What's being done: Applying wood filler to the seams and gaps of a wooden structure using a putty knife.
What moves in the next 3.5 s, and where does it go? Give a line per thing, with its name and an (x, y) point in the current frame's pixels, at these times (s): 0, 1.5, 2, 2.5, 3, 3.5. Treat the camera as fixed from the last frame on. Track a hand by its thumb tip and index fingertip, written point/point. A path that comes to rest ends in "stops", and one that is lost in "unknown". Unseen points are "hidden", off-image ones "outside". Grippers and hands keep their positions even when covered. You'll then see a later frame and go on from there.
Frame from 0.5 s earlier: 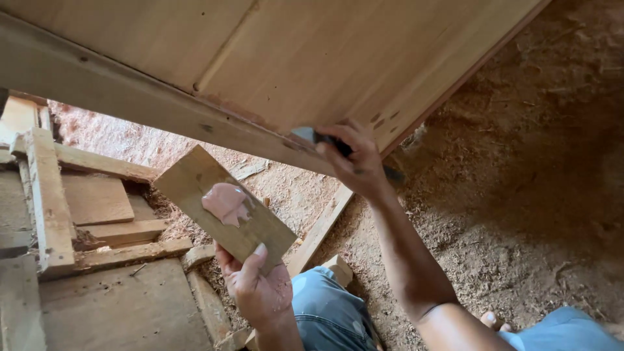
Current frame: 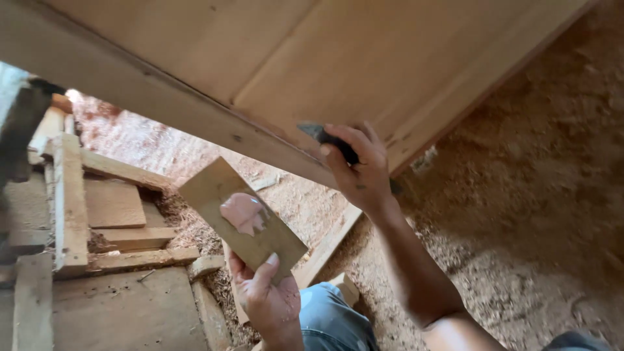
thin metal putty knife with black grip: (345, 153) (369, 189) (345, 141) (321, 127) (311, 129) (341, 138)
rectangular mixing board with pink filler: (243, 218) (240, 213) (228, 214) (194, 227) stops
left hand: (270, 260)/(236, 229) (273, 259)/(238, 227) (258, 258)/(220, 225) (229, 269)/(193, 240) stops
right hand: (325, 145)/(329, 129) (340, 169)/(339, 159) (328, 137)/(312, 115) (279, 123)/(254, 115) (285, 124)/(263, 112) (296, 135)/(277, 130)

